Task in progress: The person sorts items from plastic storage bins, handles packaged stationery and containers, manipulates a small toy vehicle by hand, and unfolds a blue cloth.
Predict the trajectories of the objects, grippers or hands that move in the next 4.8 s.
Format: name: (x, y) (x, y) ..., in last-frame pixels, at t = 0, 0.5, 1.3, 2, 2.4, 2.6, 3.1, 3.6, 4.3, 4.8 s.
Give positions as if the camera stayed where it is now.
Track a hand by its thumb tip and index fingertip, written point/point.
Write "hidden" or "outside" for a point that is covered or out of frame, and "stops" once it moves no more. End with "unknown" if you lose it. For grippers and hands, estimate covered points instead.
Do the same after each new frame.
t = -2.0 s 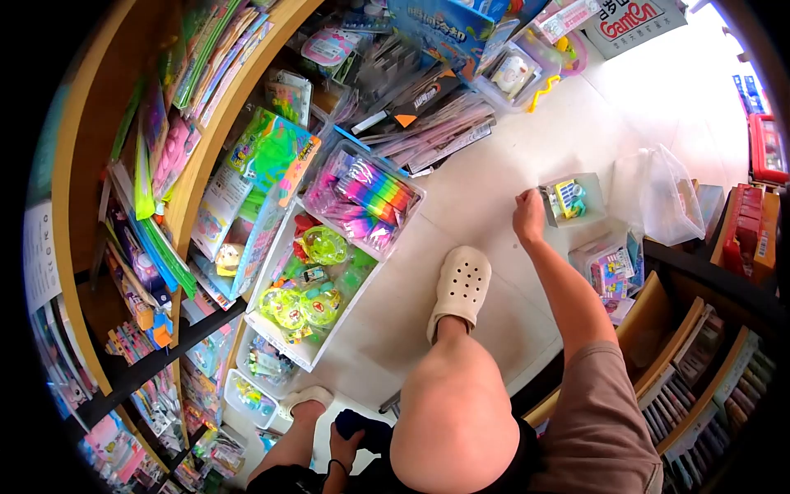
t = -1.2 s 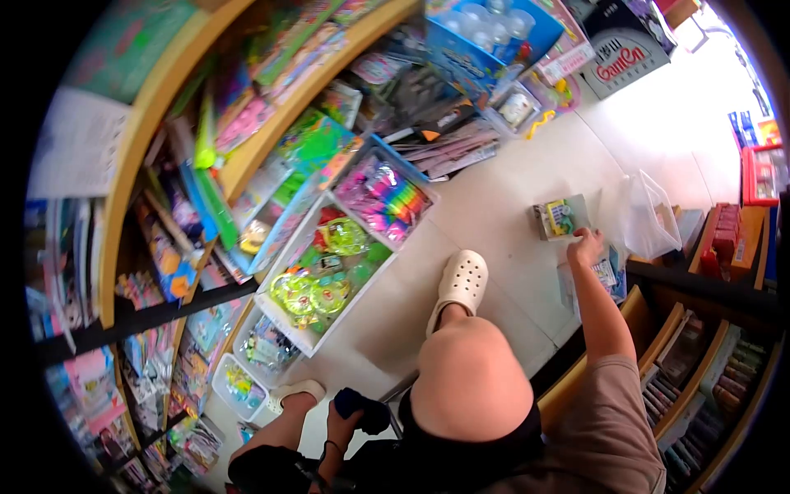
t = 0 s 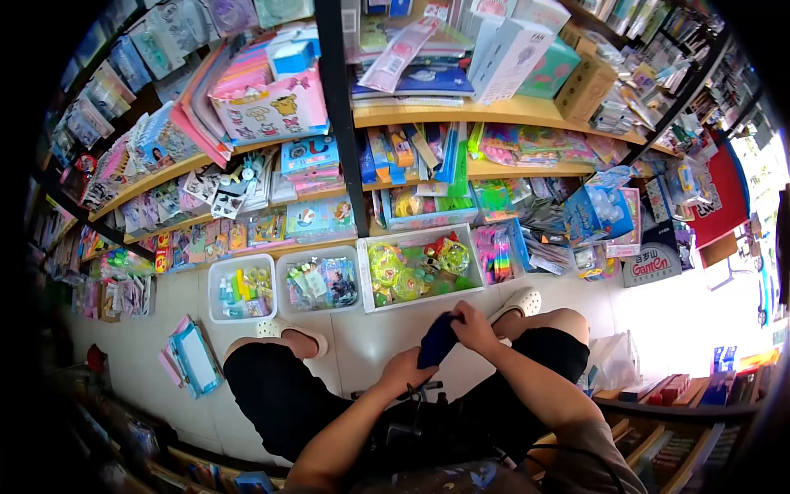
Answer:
dark blue cloth: (436, 340) (464, 321) (480, 323) (495, 339) (518, 336) (542, 303) (526, 241) (526, 225) (529, 231) (516, 237)
toy truck with mint green wheels: (427, 272) (427, 272) (427, 272) (427, 272) (427, 272) (427, 272) (427, 272) (427, 272) (419, 275) (449, 234)
left hand: (437, 368)/(424, 357) (440, 330)/(432, 318) (450, 352)/(437, 345) (452, 334)/(445, 329) (452, 316)/(453, 308) (443, 317)/(444, 314) (426, 312)/(427, 313) (434, 281)/(425, 267) (421, 264)/(413, 255) (453, 219)/(456, 216)
right hand: (455, 322)/(457, 316) (460, 314)/(463, 300) (514, 296)/(511, 298) (526, 309)/(518, 315) (508, 340)/(498, 329) (524, 306)/(517, 293) (522, 250)/(519, 241) (515, 232)/(513, 224) (519, 237)/(515, 229) (496, 228)/(500, 228)

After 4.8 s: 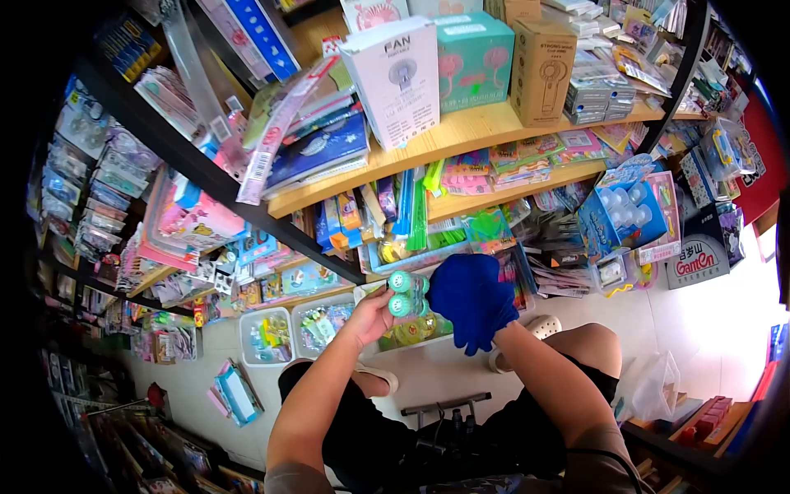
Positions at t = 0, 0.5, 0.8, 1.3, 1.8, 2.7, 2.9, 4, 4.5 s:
dark blue cloth: (473, 299) (431, 304) (441, 294) (455, 284) (432, 314) (427, 285) (435, 298) (446, 295) (417, 291)
toy truck with mint green wheels: (407, 295) (400, 316) (416, 316) (420, 305) (418, 302) (415, 296) (411, 292) (416, 285) (405, 275)
left hand: (392, 289)/(404, 281) (408, 294)/(422, 298) (413, 292)/(426, 298) (409, 293)/(425, 297) (432, 295)/(441, 300) (420, 286)/(417, 283) (418, 290)/(406, 281) (396, 274)/(424, 275) (393, 275)/(420, 272)
right hand: (444, 293)/(454, 290) (410, 288)/(409, 280) (410, 291)/(413, 283) (433, 283)/(416, 263) (440, 269)/(433, 273) (427, 277)/(437, 257) (439, 269)/(448, 265) (460, 254)/(447, 265) (415, 296)/(427, 272)

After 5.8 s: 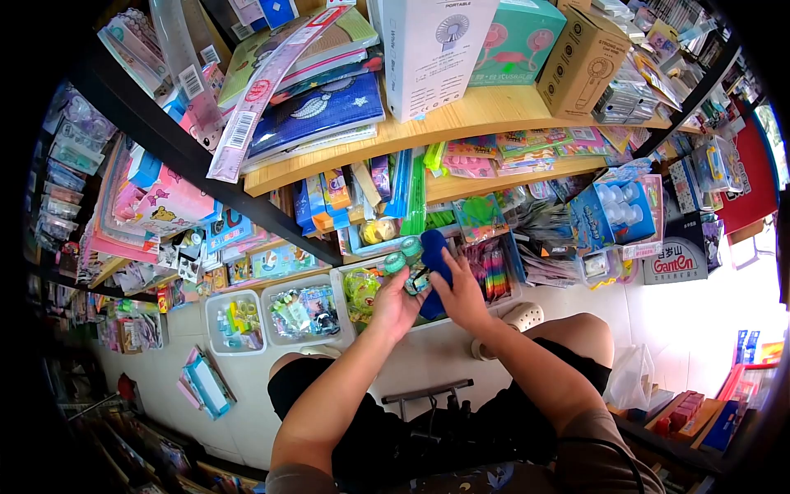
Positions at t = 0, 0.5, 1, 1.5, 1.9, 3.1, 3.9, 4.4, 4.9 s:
dark blue cloth: (436, 266) (443, 277) (442, 286) (441, 277) (441, 297) (442, 322) (455, 311) (458, 311) (453, 318)
toy truck with mint green wheels: (410, 266) (416, 270) (420, 292) (413, 282) (411, 277) (425, 276) (437, 285) (435, 284) (431, 292)
left hand: (403, 265)/(411, 254) (390, 255)/(413, 261) (406, 263)/(426, 268) (394, 258)/(417, 262) (397, 257)/(412, 258) (407, 264)/(428, 247) (426, 281)/(435, 256) (413, 262)/(430, 255) (418, 267)/(438, 264)
right hand: (433, 277)/(445, 251) (437, 268)/(443, 249) (437, 282)/(437, 261) (437, 272)/(445, 252) (441, 264)/(429, 265) (439, 300)/(443, 301) (443, 306)/(457, 288) (449, 304)/(461, 285) (443, 309)/(456, 294)

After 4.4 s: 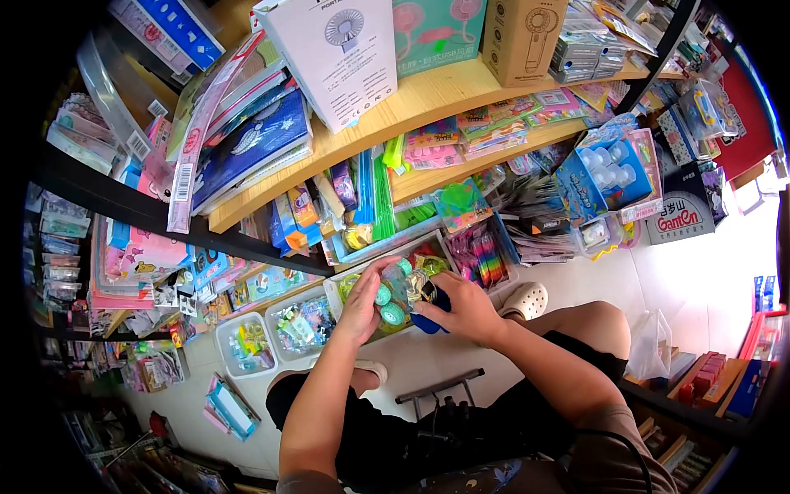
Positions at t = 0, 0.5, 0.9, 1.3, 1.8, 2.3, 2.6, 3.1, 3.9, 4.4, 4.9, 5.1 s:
left hand: (377, 271)/(396, 259) (384, 275)/(407, 267) (386, 276)/(405, 264) (391, 279)/(406, 266) (395, 299)/(391, 252) (397, 313)/(395, 264) (396, 316)/(397, 267) (397, 311)/(388, 259) (362, 277)/(384, 268) (381, 276)/(395, 272) (383, 277)/(397, 271) (389, 275)/(405, 275)
right hand: (420, 308)/(433, 286) (417, 313)/(430, 295) (414, 313)/(425, 287) (415, 314)/(427, 289) (417, 310)/(421, 280) (415, 313)/(417, 281) (414, 314)/(421, 287) (407, 312)/(426, 288) (407, 306)/(406, 286) (415, 303)/(424, 291) stops

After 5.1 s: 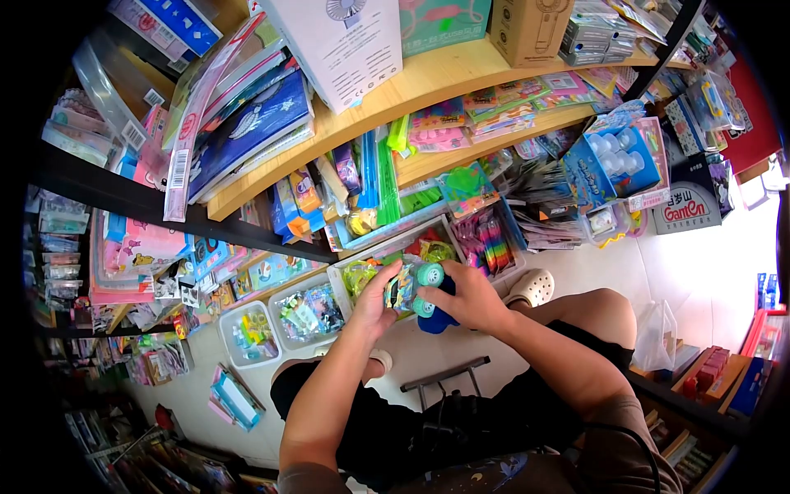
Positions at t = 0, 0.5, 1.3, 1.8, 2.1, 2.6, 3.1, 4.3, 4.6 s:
dark blue cloth: (437, 315) (446, 313) (428, 293) (442, 298) (447, 295) (450, 294) (451, 299) hidden hidden
toy truck with mint green wheels: (411, 288) (410, 282) (404, 271) (408, 276) (413, 278) (411, 280) (415, 281) stops
left hand: (395, 261)/(411, 261) (380, 260)/(405, 247) (380, 258)/(388, 248) (394, 277)/(393, 263) (409, 284)/(403, 262) (388, 277)/(395, 254) (395, 280)/(400, 258) (420, 303)/(406, 279) (419, 303)/(407, 278)
right hand: (422, 292)/(434, 277) (434, 267)/(428, 281) (406, 303)/(425, 241) (425, 292)/(430, 261) (431, 285)/(434, 261) (427, 300)/(443, 256) (427, 298)/(440, 247) (422, 318)/(443, 275) (423, 314)/(440, 271)

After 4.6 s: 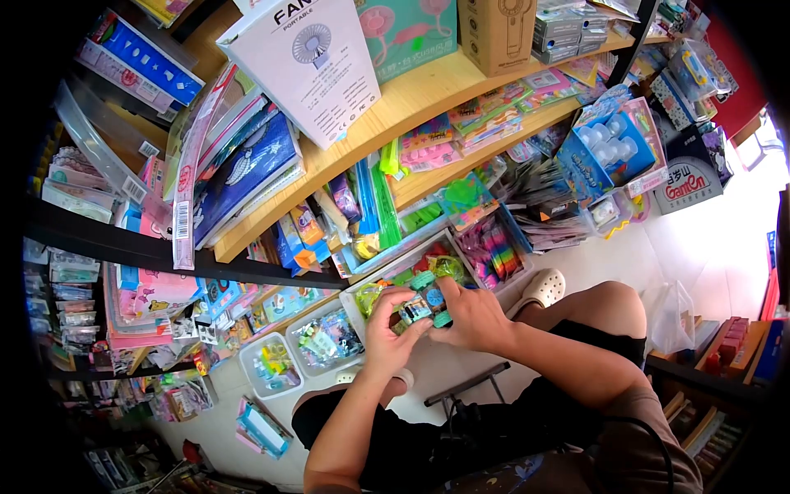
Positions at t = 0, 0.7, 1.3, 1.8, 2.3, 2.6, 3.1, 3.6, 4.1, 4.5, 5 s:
dark blue cloth: hidden hidden (445, 327) (450, 318) (458, 324) (459, 324) (460, 324) (458, 325) (461, 317) (453, 338) (445, 337)
toy truck with mint green wheels: (422, 304) (418, 304) (421, 288) (402, 286) (413, 294) (416, 294) (418, 295) (418, 297) (423, 306) (417, 301) (409, 299)
left hand: (427, 321)/(413, 299) (421, 320)/(407, 300) (374, 293)/(382, 272) (414, 311)/(380, 271) (428, 326)/(395, 278) (429, 325)/(400, 286) (432, 325)/(406, 290) (430, 326)/(392, 283) (427, 332)/(401, 288) (428, 328)/(393, 273) (410, 324)/(385, 273)
right hand: (433, 331)/(445, 288) (430, 327)/(440, 290) (433, 298)/(424, 269) (425, 310)/(421, 267) (436, 306)/(428, 272) (439, 305)/(431, 269) (440, 315)/(433, 273) (442, 328)/(433, 275) (446, 333)/(437, 279) (449, 308)/(425, 292) (441, 303)/(422, 296)

